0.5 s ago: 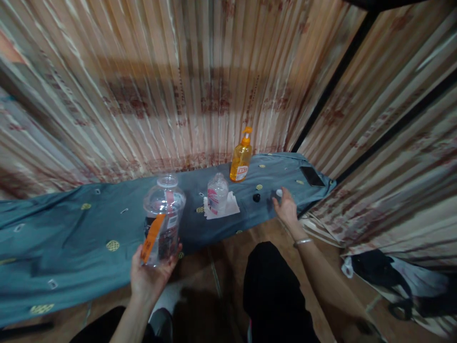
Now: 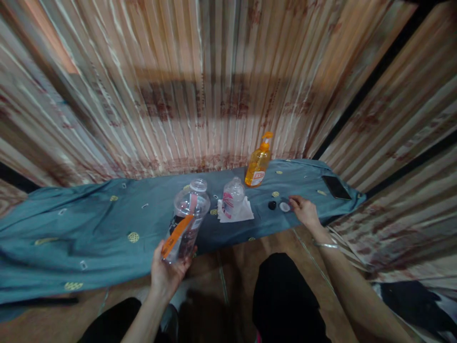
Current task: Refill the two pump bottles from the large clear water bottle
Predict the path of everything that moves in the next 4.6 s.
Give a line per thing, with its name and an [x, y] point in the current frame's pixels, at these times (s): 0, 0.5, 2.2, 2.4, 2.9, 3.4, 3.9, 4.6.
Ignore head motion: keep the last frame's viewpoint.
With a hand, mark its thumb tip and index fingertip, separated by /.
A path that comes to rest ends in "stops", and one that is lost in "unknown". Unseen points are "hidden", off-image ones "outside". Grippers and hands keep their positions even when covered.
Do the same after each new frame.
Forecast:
large clear water bottle with orange label: [186, 223] [182, 223] [165, 226] [167, 220] [138, 226] [138, 218] [138, 211] [141, 212]
white bottle cap: [284, 207] hidden [203, 200] [198, 183] [161, 190] [84, 206] [122, 190] [123, 189]
small black bottle cap: [272, 205] [272, 205] [272, 205] [272, 205] [272, 205] [272, 205] [262, 204] [236, 175]
left hand: [169, 239]/[177, 232] [164, 240]/[173, 232] [133, 247]/[128, 230] [152, 246]/[134, 227] [158, 244]/[124, 223] unknown
right hand: [290, 200]/[287, 197] [276, 209]/[275, 201] [191, 194]/[207, 202] [188, 178]/[201, 187] [101, 204]/[125, 195] [88, 233]/[98, 192] [263, 210]/[268, 197] [238, 175]/[237, 168]

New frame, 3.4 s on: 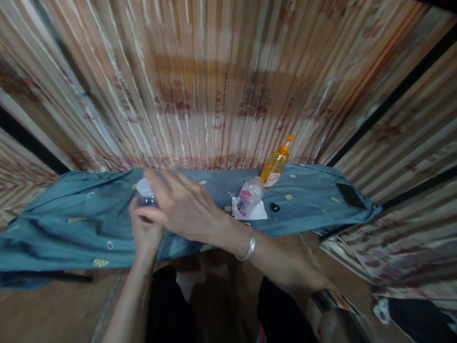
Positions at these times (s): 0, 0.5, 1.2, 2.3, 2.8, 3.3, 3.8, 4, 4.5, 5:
small clear bottle with pink label: [249, 196] [249, 196] [250, 192] [251, 193] [251, 191] [250, 191] [251, 193] [250, 191] [246, 192] [233, 197]
white bottle cap: [144, 187] [157, 178] stops
small black bottle cap: [275, 207] [273, 206] [254, 174] [252, 180] [251, 183] [251, 180] [249, 178] [249, 181] [241, 178] [224, 178]
white paper tissue: [251, 211] [251, 211] [251, 211] [251, 211] [251, 211] [251, 211] [251, 211] [251, 211] [250, 208] [253, 198]
right hand: [141, 212]/[147, 177] [277, 212]/[283, 199] [263, 174]/[260, 168] [252, 183]/[251, 172] [251, 179]/[251, 174] [252, 184]/[249, 174] [253, 181]/[254, 178] [252, 175]/[253, 171] [254, 208]/[256, 196] [258, 192]/[257, 194]

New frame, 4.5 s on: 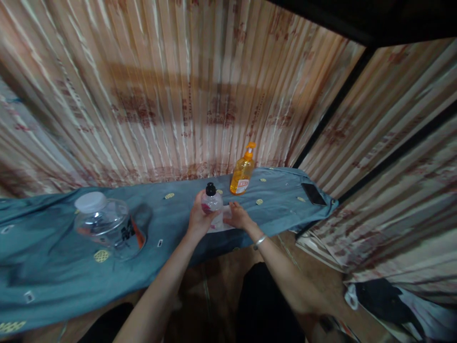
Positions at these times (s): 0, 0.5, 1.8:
small clear bottle with pink label: [212, 205] [198, 212] hidden
small black bottle cap: [211, 189] [193, 190] hidden
white paper tissue: [224, 219] [224, 209] [217, 219]
left hand: [221, 209]/[207, 190] [205, 212]/[192, 194] unknown
right hand: [225, 219]/[227, 206] [225, 203]/[225, 205] [214, 228]/[214, 212]

